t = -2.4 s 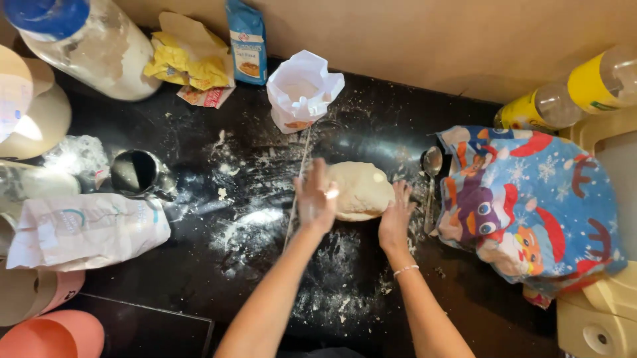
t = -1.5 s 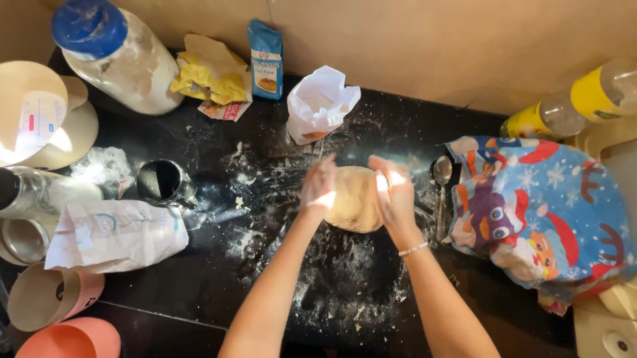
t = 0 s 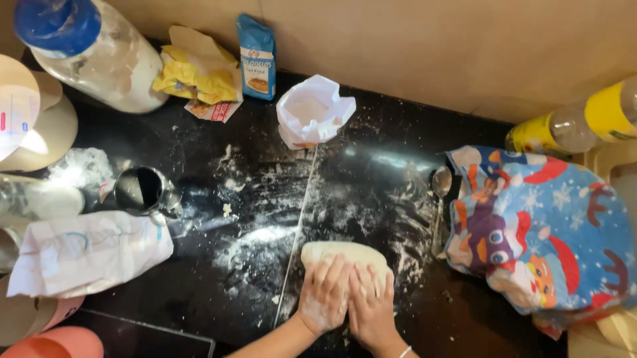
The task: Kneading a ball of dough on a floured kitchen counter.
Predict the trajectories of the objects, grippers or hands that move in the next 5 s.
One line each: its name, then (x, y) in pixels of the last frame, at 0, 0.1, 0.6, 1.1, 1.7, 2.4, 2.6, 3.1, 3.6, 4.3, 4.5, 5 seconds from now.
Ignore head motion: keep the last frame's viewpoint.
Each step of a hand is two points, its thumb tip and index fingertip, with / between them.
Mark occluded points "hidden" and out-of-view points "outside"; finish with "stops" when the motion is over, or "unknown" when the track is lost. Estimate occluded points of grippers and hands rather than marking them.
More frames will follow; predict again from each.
ball of pale dough: (345, 266) (346, 256) (362, 196) (356, 252) (367, 189) (336, 263) (344, 232) (340, 209) (344, 268) (344, 206) (347, 228) (357, 219)
left hand: (348, 290)/(349, 261) (352, 274)/(354, 246) (387, 155)/(374, 165) (368, 232)/(362, 230) (383, 164)/(375, 162) (347, 278)/(349, 250) (355, 221)/(356, 197) (371, 152)/(353, 164) (358, 285)/(356, 255) (369, 140)/(368, 155) (366, 191)/(355, 195) (365, 207)/(364, 182)
right hand: (353, 295)/(354, 268) (356, 280)/(357, 256) (382, 179)/(383, 186) (357, 237)/(355, 233) (385, 170)/(385, 171) (347, 278)/(347, 253) (363, 225)/(366, 204) (379, 214)/(373, 218) (356, 278)/(355, 252) (382, 207)/(380, 215) (385, 199)/(379, 189) (379, 207)/(379, 187)

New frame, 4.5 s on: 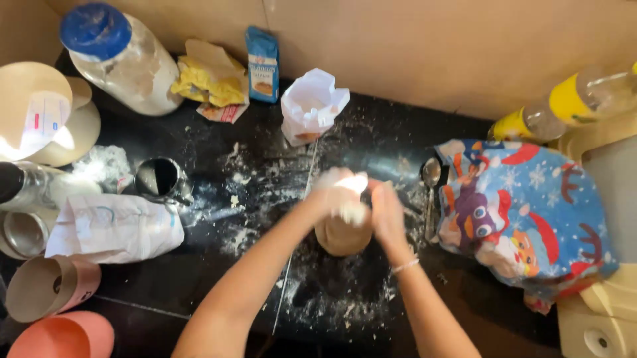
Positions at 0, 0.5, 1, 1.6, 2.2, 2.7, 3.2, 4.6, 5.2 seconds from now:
ball of pale dough: (344, 219) (353, 208) (356, 198) (362, 206) (354, 234) (359, 195) (359, 222) (363, 223) (348, 223)
left hand: (361, 183)/(351, 187) (360, 196)/(358, 173) (370, 148)/(356, 170) (381, 195)/(371, 182) (364, 218)/(363, 211) (385, 182)/(379, 173) (377, 187)/(361, 203) (381, 221)/(376, 229) (289, 195)/(303, 189)
right hand: (379, 189)/(373, 181) (373, 197)/(373, 179) (394, 190)/(387, 194) (382, 194)/(384, 178) (376, 213)/(370, 199) (384, 180)/(389, 164) (400, 203)/(391, 198) (391, 228)/(390, 208) (313, 265)/(325, 235)

